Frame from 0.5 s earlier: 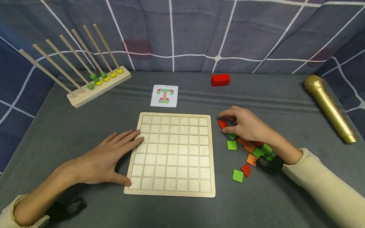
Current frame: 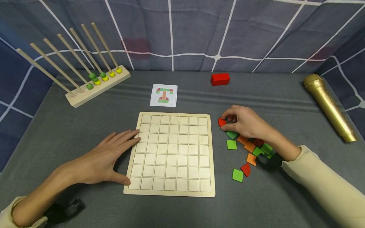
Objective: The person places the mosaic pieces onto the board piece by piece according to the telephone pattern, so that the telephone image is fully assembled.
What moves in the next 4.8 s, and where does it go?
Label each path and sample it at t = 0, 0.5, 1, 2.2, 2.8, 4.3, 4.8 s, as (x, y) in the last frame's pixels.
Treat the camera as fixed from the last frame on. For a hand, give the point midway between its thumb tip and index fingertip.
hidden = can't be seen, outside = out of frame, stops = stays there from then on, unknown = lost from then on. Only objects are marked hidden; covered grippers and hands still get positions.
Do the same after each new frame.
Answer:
red quarter-circle tile: (222, 122) (222, 124) (221, 126) (158, 117) (153, 125) stops
right hand: (221, 125) (220, 127) (221, 128) (159, 121) (153, 129) (156, 127) (208, 131)

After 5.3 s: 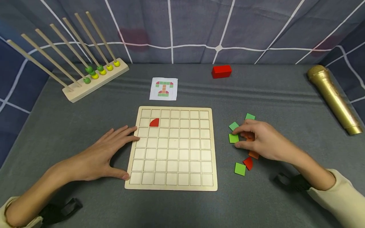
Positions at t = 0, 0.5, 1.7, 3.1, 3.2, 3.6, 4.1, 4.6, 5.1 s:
lime green square tile: (234, 138) (234, 140) (228, 145) (152, 131) stops
right hand: (233, 142) (234, 144) (225, 147) (148, 128) (148, 129) (151, 132) (152, 132) (176, 129) (224, 127)

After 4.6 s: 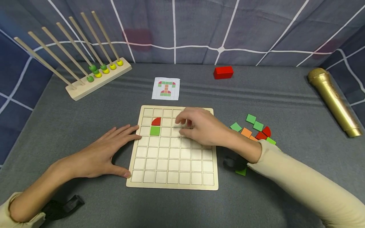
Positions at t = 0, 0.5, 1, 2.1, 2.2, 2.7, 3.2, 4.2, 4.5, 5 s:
green square tile: (236, 127) (236, 127) (235, 127) (234, 126) (231, 128) (201, 124) (167, 121) stops
right hand: (178, 128) (226, 127) (234, 127) (233, 129) (231, 129) (201, 125) (167, 120) (166, 124) (178, 121) (230, 117)

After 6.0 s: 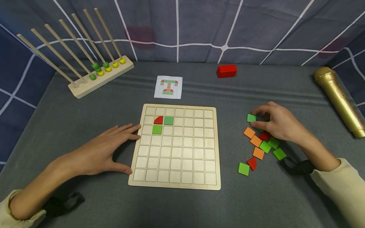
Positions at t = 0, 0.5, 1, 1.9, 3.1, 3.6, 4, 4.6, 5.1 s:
green square tile: (252, 118) (244, 115) (197, 117) (179, 120) stops
green square tile: (259, 127) (259, 127) (259, 127) (259, 127) (259, 127) (260, 126) (260, 126) (258, 126) (240, 121)
right hand: (252, 119) (244, 117) (197, 120) (178, 122) (197, 122) (246, 124) (259, 126) (260, 127) (240, 122)

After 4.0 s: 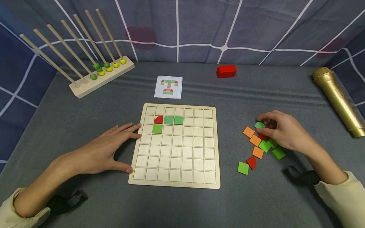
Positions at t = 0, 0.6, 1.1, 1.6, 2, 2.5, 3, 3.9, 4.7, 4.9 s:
green square tile: (259, 125) (257, 125) (239, 120) (196, 122) (188, 121) stops
right hand: (258, 126) (259, 127) (239, 122) (196, 123) (186, 124) (186, 123) (191, 121) (271, 127) stops

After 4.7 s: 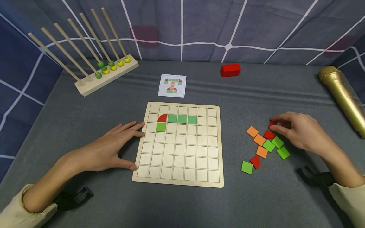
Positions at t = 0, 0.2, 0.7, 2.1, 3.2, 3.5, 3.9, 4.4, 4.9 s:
red quarter-circle tile: (273, 125) (272, 124) (270, 123) (201, 119) stops
right hand: (272, 125) (273, 126) (273, 125) (202, 121) (241, 126) (263, 136) (279, 142) (278, 142) (280, 138)

